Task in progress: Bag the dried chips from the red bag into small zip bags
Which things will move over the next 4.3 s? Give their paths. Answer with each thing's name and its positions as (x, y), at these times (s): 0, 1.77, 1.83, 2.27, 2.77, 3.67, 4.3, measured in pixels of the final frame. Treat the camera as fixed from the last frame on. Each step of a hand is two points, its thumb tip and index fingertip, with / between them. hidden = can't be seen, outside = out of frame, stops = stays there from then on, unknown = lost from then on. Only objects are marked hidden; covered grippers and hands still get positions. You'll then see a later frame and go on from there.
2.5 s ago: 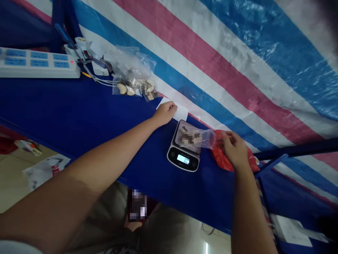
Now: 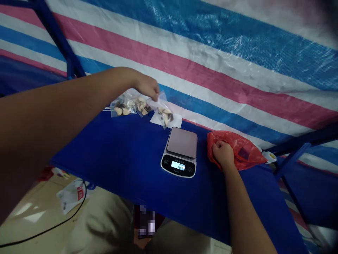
small clear zip bag: (163, 111) (135, 104) (135, 104) (135, 104) (136, 103) (241, 195) (269, 199)

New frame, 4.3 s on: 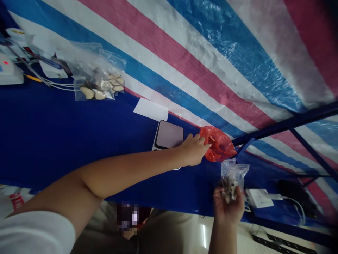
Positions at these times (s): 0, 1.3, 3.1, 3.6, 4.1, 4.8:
red plastic bag of dried chips: (217, 144) (210, 150) (213, 163) (209, 165) (213, 161) (213, 161)
small clear zip bag: (232, 179) (218, 166) (225, 155) (257, 166) (242, 202) (134, 173)
left hand: (203, 152)/(206, 148) (203, 171)/(205, 173) (196, 157)/(200, 161) (224, 153)/(224, 141) (248, 190)/(240, 188) (120, 164)/(113, 157)
right hand: (235, 186)/(233, 183) (213, 174)/(212, 162) (231, 149)/(233, 154) (273, 164)/(271, 164) (291, 212)/(257, 190) (153, 163)/(149, 168)

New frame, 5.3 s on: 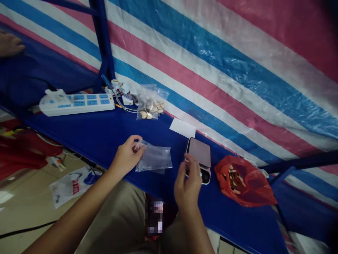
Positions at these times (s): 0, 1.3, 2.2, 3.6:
small clear zip bag: (154, 158) (154, 157) (150, 151) (150, 151)
larger clear zip bag: (148, 104) (148, 104) (149, 107) (240, 210)
left hand: (147, 146)/(142, 139) (146, 153)/(147, 140) (159, 97)/(158, 84) (285, 188)/(276, 187)
right hand: (178, 163)/(178, 154) (233, 199)/(241, 194) (226, 198)/(228, 195) (281, 240)/(246, 203)

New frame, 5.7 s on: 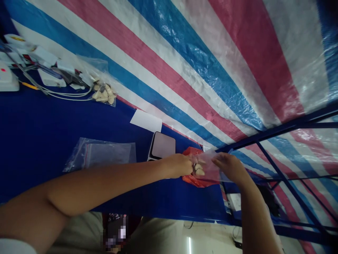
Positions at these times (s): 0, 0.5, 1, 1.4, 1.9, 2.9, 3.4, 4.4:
red plastic bag of dried chips: (200, 171) (198, 171) (209, 175) stops
larger clear zip bag: (210, 168) (214, 166) (228, 174) (172, 168) (109, 164) (117, 165) (127, 173) (118, 197)
clear zip bag: hidden hidden hidden (176, 154) (139, 126) (123, 129) (127, 130) (127, 130)
left hand: (185, 169)/(188, 172) (188, 167)/(190, 169) (201, 150)/(210, 159) (159, 152)/(154, 156) (93, 145)/(87, 158) (101, 151)/(99, 163) (112, 153)/(106, 168) (110, 176)/(111, 170)
right hand: (212, 159)/(214, 163) (222, 157)/(221, 159) (250, 172)/(242, 171) (198, 160)/(188, 156) (157, 128)/(162, 125) (147, 129)/(143, 129) (158, 158)/(150, 162) (108, 228)/(135, 190)

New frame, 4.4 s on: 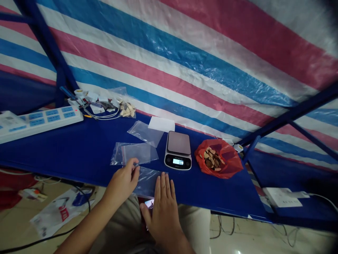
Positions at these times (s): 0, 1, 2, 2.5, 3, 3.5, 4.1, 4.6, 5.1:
larger clear zip bag: (146, 182) (149, 171) (148, 171) (145, 175) (147, 173) (145, 173) (144, 169) (146, 173) (146, 129)
left hand: (139, 167)/(139, 163) (135, 158)/(130, 154) (132, 156)/(128, 155) (132, 158)/(128, 156) (133, 159)/(128, 157) (133, 159)/(128, 156) (132, 154)/(126, 151) (135, 157)/(128, 153) (140, 114)/(136, 110)
right hand: (143, 205)/(157, 177) (163, 182)/(167, 175) (166, 182)/(168, 174) (160, 188)/(163, 175) (169, 174)/(166, 176) (159, 178)/(161, 178) (159, 178)/(163, 173) (165, 168)/(162, 178) (189, 165)/(185, 170)

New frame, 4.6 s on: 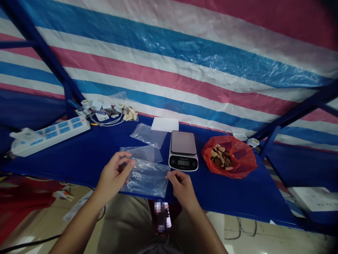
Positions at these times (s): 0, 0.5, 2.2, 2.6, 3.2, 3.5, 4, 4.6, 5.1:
larger clear zip bag: (147, 179) (147, 132) stops
small zip bag of pale chips: (128, 109) (128, 109) (129, 112) (125, 109) (144, 101) (217, 160) (267, 185) (230, 158) (222, 146)
left hand: (136, 162)/(130, 157) (139, 117)/(136, 113) (132, 103)/(136, 99) (120, 98)/(118, 98) (145, 87)/(141, 89) (215, 132)/(208, 136) (236, 138)/(228, 141) (209, 146)/(211, 141) (208, 143)/(210, 139)
right hand: (167, 171)/(166, 181) (194, 167)/(190, 172) unknown

